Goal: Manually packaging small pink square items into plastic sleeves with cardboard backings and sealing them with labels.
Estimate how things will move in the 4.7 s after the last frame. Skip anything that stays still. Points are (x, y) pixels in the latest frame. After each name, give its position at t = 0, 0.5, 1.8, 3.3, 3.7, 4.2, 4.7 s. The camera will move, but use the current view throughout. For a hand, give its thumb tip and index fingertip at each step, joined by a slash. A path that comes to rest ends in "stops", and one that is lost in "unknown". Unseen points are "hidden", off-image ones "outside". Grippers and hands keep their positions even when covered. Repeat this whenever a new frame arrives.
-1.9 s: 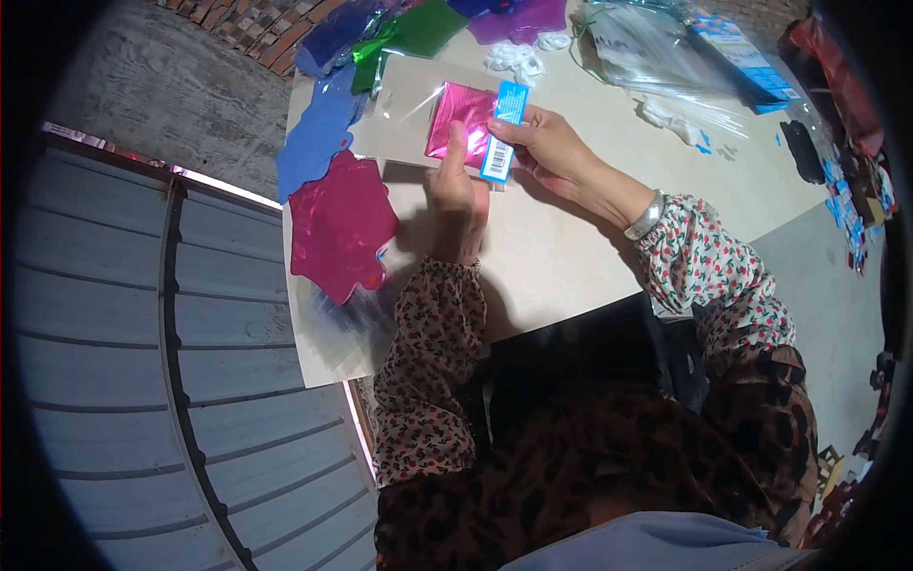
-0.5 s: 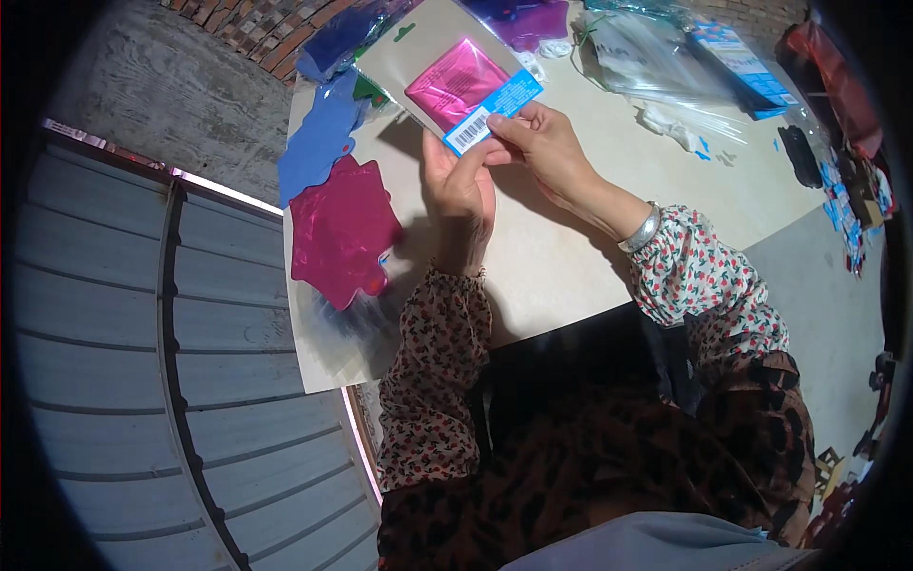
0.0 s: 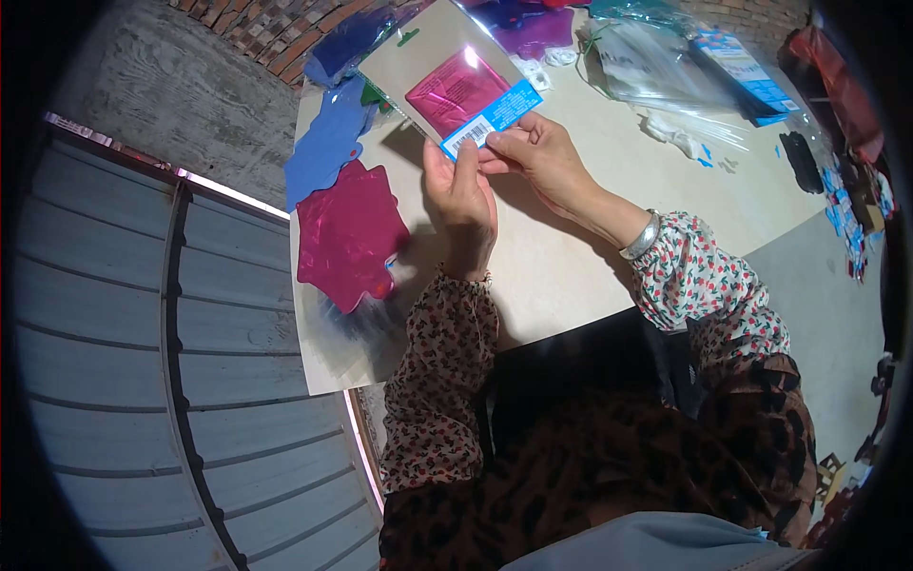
clear sleeve pack with backing card and pink foil square: (449, 79) (453, 77) (455, 79) (452, 122) (446, 117) (448, 112) (431, 114)
thin white straw: hidden hidden hidden hidden (608, 136) (494, 160) (499, 141)
left hand: (469, 141)/(459, 119) (484, 139)/(471, 117) (482, 133)/(467, 121) (444, 157)/(450, 145) (441, 153)/(446, 141) (450, 156)/(450, 142) (429, 152)/(435, 137)
right hand: (491, 133)/(482, 127) (498, 120)/(489, 121) (495, 122)/(486, 128) (677, 141)/(676, 136) (635, 151)/(628, 136) (511, 176)/(506, 164) (516, 164)/(526, 150)

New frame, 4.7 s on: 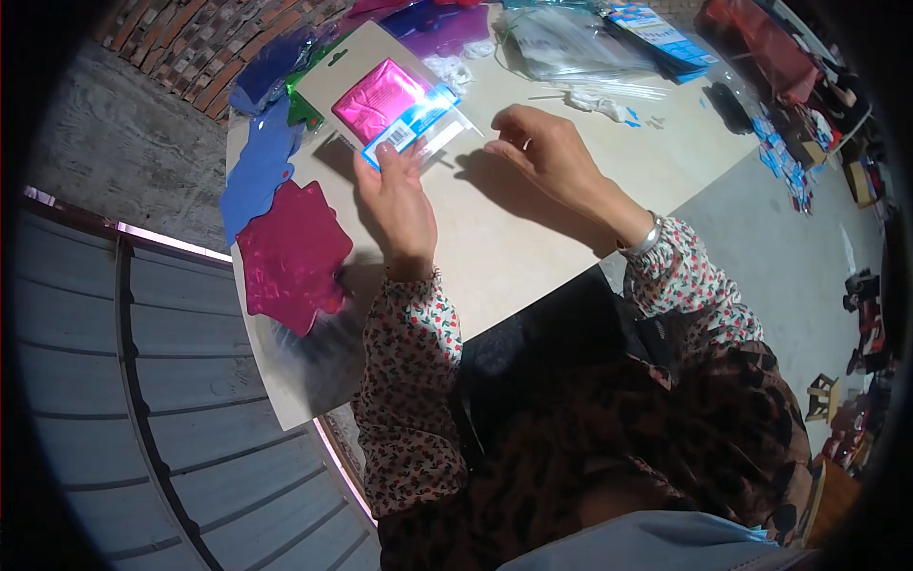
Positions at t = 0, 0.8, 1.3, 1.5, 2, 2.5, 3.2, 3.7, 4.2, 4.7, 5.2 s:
clear sleeve pack with backing card and pink foil square: (379, 97) (409, 101) (408, 111) (407, 105) (391, 129) (396, 131) (462, 190) (489, 224) stops
left hand: (381, 145)/(386, 128) (386, 147)/(368, 135) (434, 159)/(433, 148) (392, 144)/(384, 136) (370, 143)/(394, 137) (369, 143)/(389, 142) (410, 163)/(399, 150) (517, 230)/(512, 199) stops
right hand: (493, 146)/(502, 128) (450, 122)/(453, 130) (453, 121)/(458, 130) (457, 113)/(460, 122) (446, 127)/(449, 137) (447, 128)/(452, 137) (507, 201)/(513, 210) (535, 226)/(543, 233) (563, 252)/(557, 240) (570, 246)/(568, 241) (568, 273)/(570, 262)

